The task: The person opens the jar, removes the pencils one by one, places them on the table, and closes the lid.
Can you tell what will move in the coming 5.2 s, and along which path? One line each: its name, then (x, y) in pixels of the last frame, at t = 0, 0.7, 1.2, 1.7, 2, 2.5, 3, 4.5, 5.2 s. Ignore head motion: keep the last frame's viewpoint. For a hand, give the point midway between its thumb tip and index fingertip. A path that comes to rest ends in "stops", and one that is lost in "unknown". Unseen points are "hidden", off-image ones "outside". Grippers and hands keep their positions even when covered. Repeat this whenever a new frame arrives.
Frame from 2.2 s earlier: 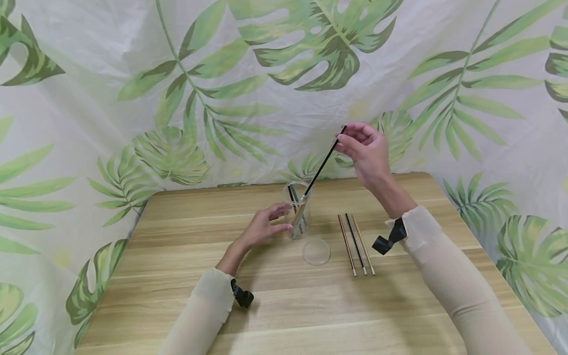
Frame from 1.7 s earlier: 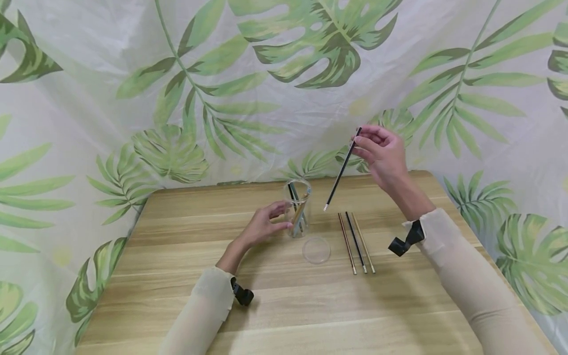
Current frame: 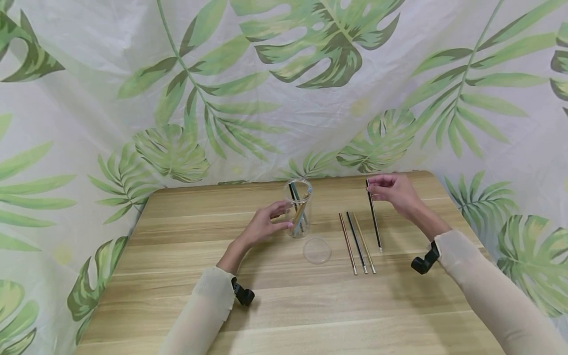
black pencil: (374, 215) (375, 232) (372, 236) (372, 239) stops
right hand: (356, 186) (357, 202) (352, 208) (351, 212) (351, 213) (350, 214) (349, 214) (327, 192) (306, 184)

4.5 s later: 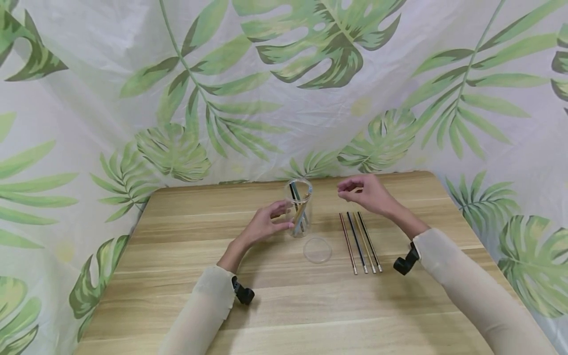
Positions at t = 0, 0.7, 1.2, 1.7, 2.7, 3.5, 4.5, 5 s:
right hand: (327, 192) (307, 184) (293, 181) (286, 183) (281, 187) (280, 191) stops

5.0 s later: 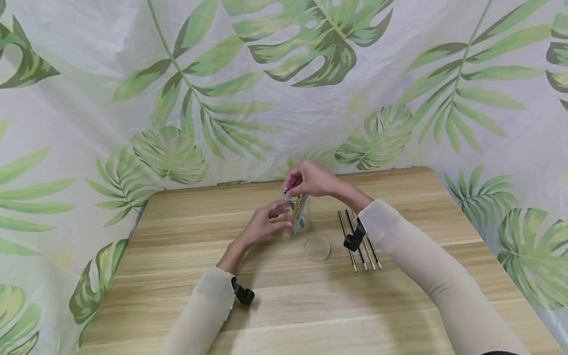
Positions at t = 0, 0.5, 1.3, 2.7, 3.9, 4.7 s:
teal pencil: (296, 207) (294, 204) (298, 188) (320, 160) (367, 187) (383, 224)
right hand: (276, 195) (278, 186) (285, 163) (321, 129) (356, 156) (363, 193)

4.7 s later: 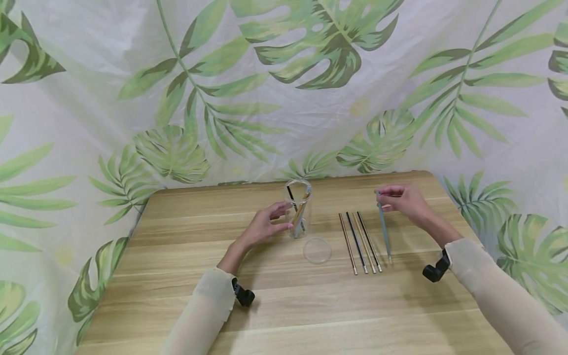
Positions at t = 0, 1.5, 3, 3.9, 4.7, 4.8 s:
teal pencil: (384, 227) (379, 239) (375, 241) stops
right hand: (365, 196) (356, 211) (354, 213) (347, 198) (325, 186) (323, 185)

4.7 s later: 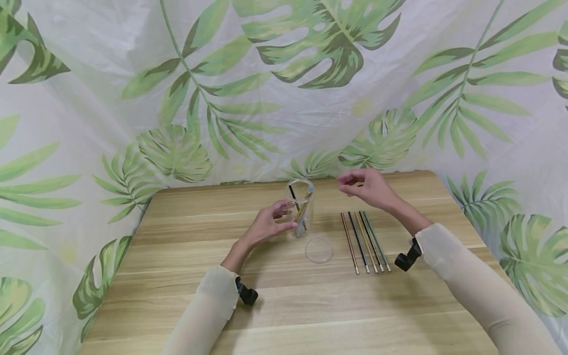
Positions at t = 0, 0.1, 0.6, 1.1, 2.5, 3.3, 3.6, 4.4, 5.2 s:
black and gold striped pencil: (297, 207) (297, 207) (297, 207) (297, 207) (297, 207) (297, 209) (296, 209) (296, 205) (300, 193)
right hand: (327, 185) (325, 184) (311, 180) (294, 179) (280, 189) (279, 191) (278, 191) (280, 183) (291, 164)

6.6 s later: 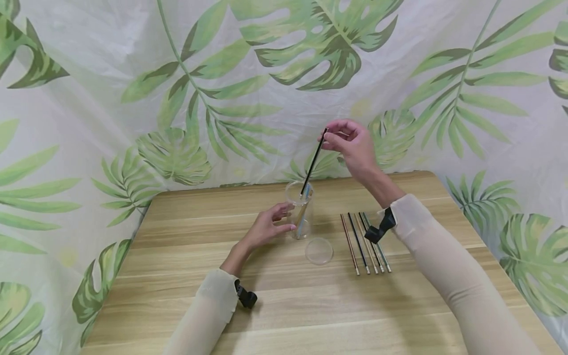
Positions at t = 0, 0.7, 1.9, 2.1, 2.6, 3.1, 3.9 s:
black and gold striped pencil: (311, 167) (331, 158) (369, 200) (374, 209) (384, 230) (387, 236) (386, 240)
right hand: (313, 133) (330, 124) (352, 166) (356, 176) (363, 197) (365, 204) (360, 209)

